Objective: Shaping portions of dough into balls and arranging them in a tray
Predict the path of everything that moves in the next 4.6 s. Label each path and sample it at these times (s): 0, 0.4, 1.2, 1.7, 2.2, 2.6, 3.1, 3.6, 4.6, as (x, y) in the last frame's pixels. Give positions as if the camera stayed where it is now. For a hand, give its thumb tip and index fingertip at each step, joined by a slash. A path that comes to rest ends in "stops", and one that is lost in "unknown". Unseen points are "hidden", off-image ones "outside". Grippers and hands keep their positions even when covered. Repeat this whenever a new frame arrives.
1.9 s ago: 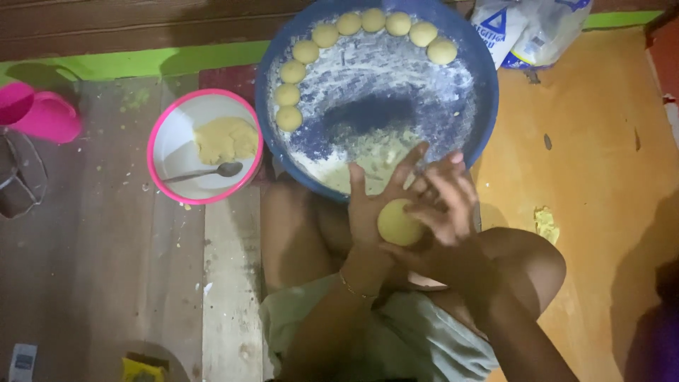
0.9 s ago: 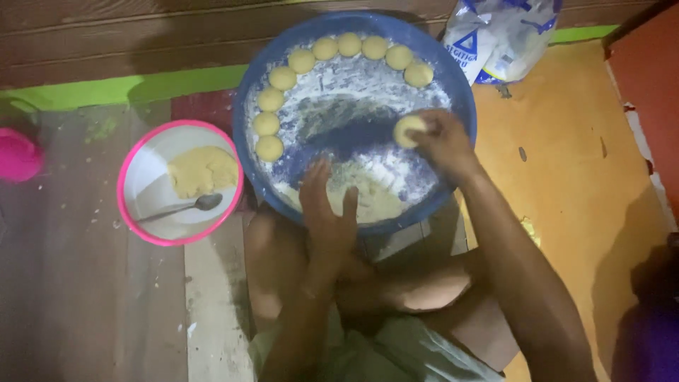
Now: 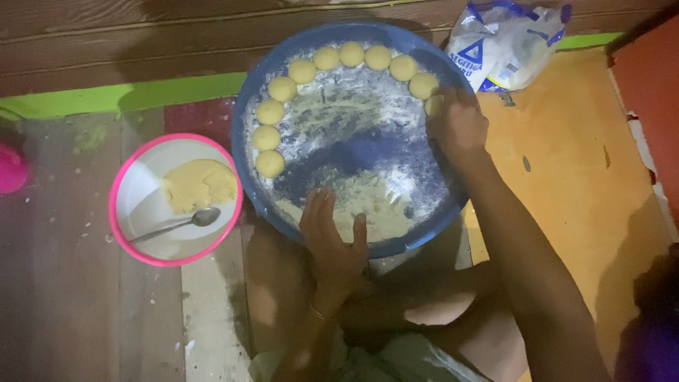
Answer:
yellow dough ball: (436, 107) (401, 86) (397, 134) stops
metal spoon: (185, 222) (185, 222) (182, 196) (212, 202) (216, 195) (207, 204) (216, 207) (234, 206) (237, 211)
left hand: (365, 216)/(334, 192) (252, 230)/(227, 197) (143, 264)/(148, 261) (219, 219)/(210, 212) (194, 191)/(200, 192) (194, 195)/(203, 197) (202, 196)/(206, 197) (194, 197)/(199, 198) (210, 195)/(215, 193)
right hand: (433, 118)/(445, 95) (388, 124)/(406, 89) (152, 210)/(164, 215) (217, 206)/(229, 203) (218, 201)/(233, 201) (199, 209)/(215, 216) (213, 211)/(222, 216) (237, 216)/(250, 221) (228, 218)/(234, 210)

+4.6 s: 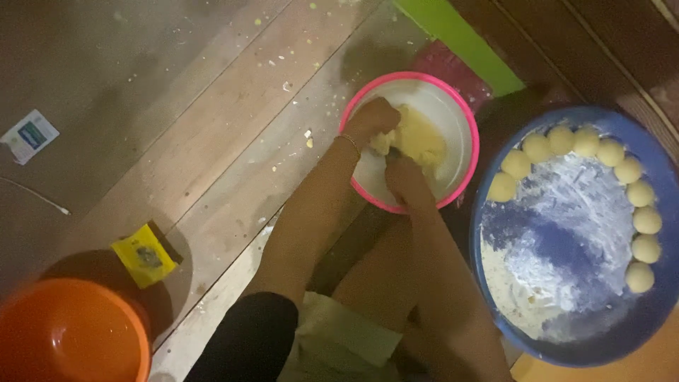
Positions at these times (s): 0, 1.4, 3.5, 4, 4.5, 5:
metal spoon: (394, 156) (410, 168) (491, 276) stops
yellow dough portion: (382, 140) (387, 141) hidden outside outside outside
left hand: (391, 124)/(390, 122) (385, 155)/(374, 145) (620, 344)/(617, 361) (589, 344)/(589, 381) outside (540, 303)/(541, 358)
right hand: (391, 159)/(392, 152) (421, 184)/(405, 165) outside outside outside outside

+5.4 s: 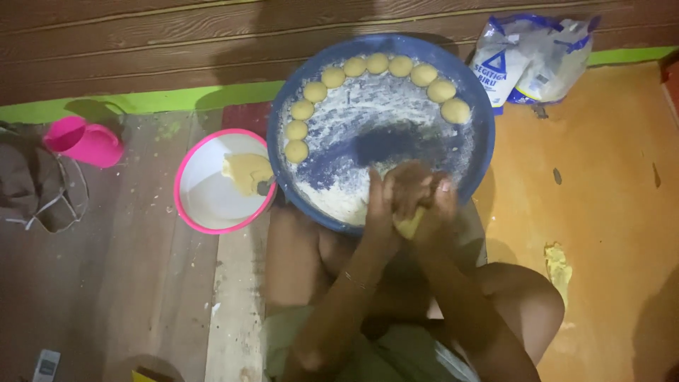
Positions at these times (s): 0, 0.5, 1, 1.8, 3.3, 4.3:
yellow dough portion: (407, 222) (410, 213) (408, 216) (431, 217) (414, 210) (402, 199)
left hand: (368, 171)/(417, 167) (368, 159)/(394, 200) (373, 169)/(408, 191) (429, 190)/(441, 168) (419, 208)/(412, 182) (411, 221)/(409, 174)
right hand: (446, 189)/(404, 227) (401, 204)/(409, 195) (476, 195)/(463, 170) (451, 191)/(457, 188) (404, 190)/(413, 147) (424, 198)/(422, 200)

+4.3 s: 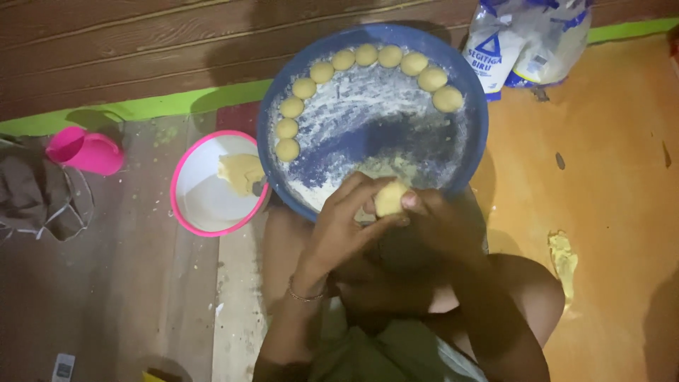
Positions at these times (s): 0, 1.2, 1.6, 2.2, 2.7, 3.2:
yellow dough portion: (392, 199) (397, 200) (402, 193) (411, 182) (400, 195) (393, 208)
left hand: (399, 222)/(394, 174) (397, 199)/(392, 187) (406, 208)/(398, 176) (414, 205)/(398, 166) (395, 210)/(395, 183) (397, 201)/(410, 190)
right hand: (415, 198)/(415, 199) (411, 198)/(422, 207) (411, 191)/(412, 213) (420, 172)/(414, 202) (411, 193)/(395, 210) (441, 193)/(435, 191)

